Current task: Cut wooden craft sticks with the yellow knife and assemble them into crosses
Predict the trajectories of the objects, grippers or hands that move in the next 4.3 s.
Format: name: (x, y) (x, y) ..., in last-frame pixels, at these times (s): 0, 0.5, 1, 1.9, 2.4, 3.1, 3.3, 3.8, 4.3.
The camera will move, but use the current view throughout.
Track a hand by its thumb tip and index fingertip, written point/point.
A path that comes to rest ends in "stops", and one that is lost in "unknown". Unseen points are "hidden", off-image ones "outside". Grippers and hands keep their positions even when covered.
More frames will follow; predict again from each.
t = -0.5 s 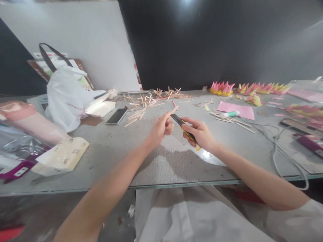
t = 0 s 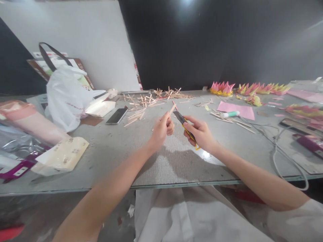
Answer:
yellow and black utility knife: (187, 129) (185, 131) (186, 131) (189, 133) (189, 132) (199, 117) (193, 120) stops
wooden craft stick: (172, 111) (172, 110) (172, 111) (173, 111) (173, 111) (180, 121) stops
left hand: (170, 112)/(165, 125) (171, 111)/(166, 125) (171, 112)/(166, 126) (172, 111)/(168, 126) (172, 111)/(169, 127) (181, 120)/(172, 131) (181, 121)/(173, 131) (182, 119)/(175, 133) (184, 119)/(175, 132)
right hand: (183, 123)/(179, 119) (181, 126)/(176, 121) (181, 125)/(176, 121) (182, 125)/(181, 124) (182, 124)/(183, 127) (185, 117)/(191, 117) (181, 121)/(185, 126) (180, 123)/(184, 128) (184, 118)/(190, 127)

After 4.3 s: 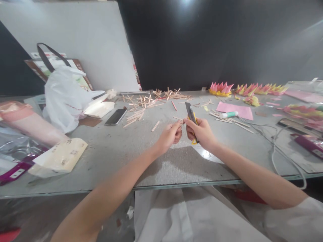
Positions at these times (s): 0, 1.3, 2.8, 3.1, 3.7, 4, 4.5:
yellow and black utility knife: (192, 120) (190, 120) (187, 137) (187, 138) (182, 139) stops
wooden craft stick: (182, 122) (176, 121) (180, 142) stops
left hand: (183, 119)/(174, 133) (176, 116)/(172, 130) (182, 150)/(183, 139) (182, 150)/(183, 140) stops
right hand: (183, 119)/(189, 127) (188, 122)/(183, 115) (186, 140)/(189, 140) (187, 139)/(189, 140) (190, 139)/(189, 140) (189, 141)/(189, 143) (188, 140)/(187, 142)

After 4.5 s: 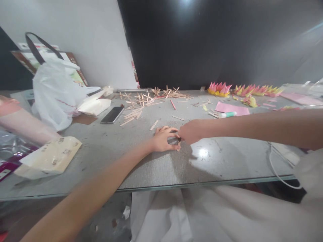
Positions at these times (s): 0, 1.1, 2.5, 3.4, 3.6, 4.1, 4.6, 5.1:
yellow and black utility knife: (181, 139) (195, 140) (188, 132) (190, 130) (186, 130) (187, 133) stops
wooden craft stick: (179, 143) (179, 140) (179, 133) (175, 125) (174, 122) (174, 123) stops
left hand: (180, 150)/(180, 141) (180, 150)/(180, 140) (183, 141)/(182, 126) (180, 132)/(173, 115) (178, 129)/(171, 116) (178, 130)/(174, 118) (179, 131)/(176, 118) (179, 130)/(178, 122)
right hand: (187, 140)/(186, 142) (180, 147)/(187, 145) (180, 133)/(187, 136) (182, 131)/(182, 127) (183, 132)/(181, 130) (182, 134)/(180, 135) stops

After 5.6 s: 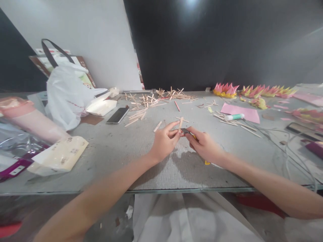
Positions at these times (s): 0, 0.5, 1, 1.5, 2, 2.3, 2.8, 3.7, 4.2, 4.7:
yellow and black utility knife: (193, 136) (193, 137) (196, 143) (195, 134) (191, 133) (195, 130) (199, 129) (201, 129) (199, 131) (193, 136)
wooden craft stick: (181, 125) (182, 125) (180, 125) (175, 130) (175, 124) (181, 125) (186, 133) (189, 130) (188, 125) (191, 129)
left hand: (183, 132)/(181, 122) (184, 132)/(182, 123) (185, 130)/(181, 127) (182, 130)/(178, 130) (179, 125)/(178, 130) (185, 130)/(183, 135) (187, 132)/(188, 141) (188, 133)/(187, 141) (186, 130)/(185, 139) (187, 134)/(189, 140)
right hand: (187, 135)/(186, 139) (187, 135)/(186, 139) (189, 132)/(189, 138) (190, 132)/(190, 132) (187, 133)/(183, 131) (188, 130)/(187, 128) (191, 125)/(194, 132) (193, 128)/(190, 128) (199, 132)/(189, 131) (194, 138)/(185, 136)

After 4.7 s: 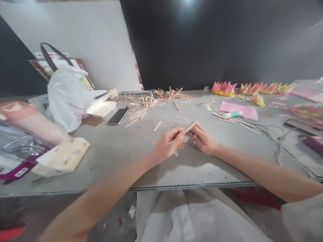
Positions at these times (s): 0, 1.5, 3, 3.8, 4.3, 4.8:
right hand: (193, 136)/(184, 135) (191, 137)/(184, 138) stops

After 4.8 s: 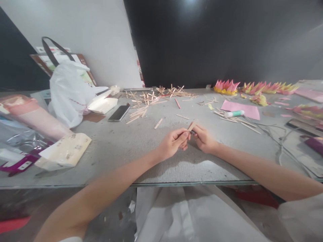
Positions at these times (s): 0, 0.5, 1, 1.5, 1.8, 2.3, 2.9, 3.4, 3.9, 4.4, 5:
yellow and black utility knife: (194, 133) (194, 133) (193, 133) (192, 133) (192, 134) (191, 132) (191, 133) (199, 114) (194, 128) (199, 140) (198, 147)
wooden craft stick: (191, 126) (191, 126) (191, 126) (190, 127) (189, 127) (187, 124) (184, 128) (176, 121) (185, 129) (178, 119) (182, 121)
left hand: (189, 133)/(189, 140) (189, 132)/(188, 140) (188, 133)/(187, 140) (189, 134)/(187, 141) (189, 135)/(187, 141) (190, 135)/(189, 143) (191, 136)/(186, 147) (181, 127)/(173, 137) (187, 133)/(183, 144) (180, 127)/(182, 135) (181, 129)/(180, 138)
right hand: (193, 134)/(187, 137) (192, 134)/(188, 136) (192, 134)/(188, 135) (192, 135)/(187, 136) (191, 134)/(188, 136) (191, 133)/(189, 136) (191, 133)/(189, 137) (199, 115)/(195, 119) (185, 129)/(186, 133) (190, 125)/(190, 134) (185, 131)/(188, 140)

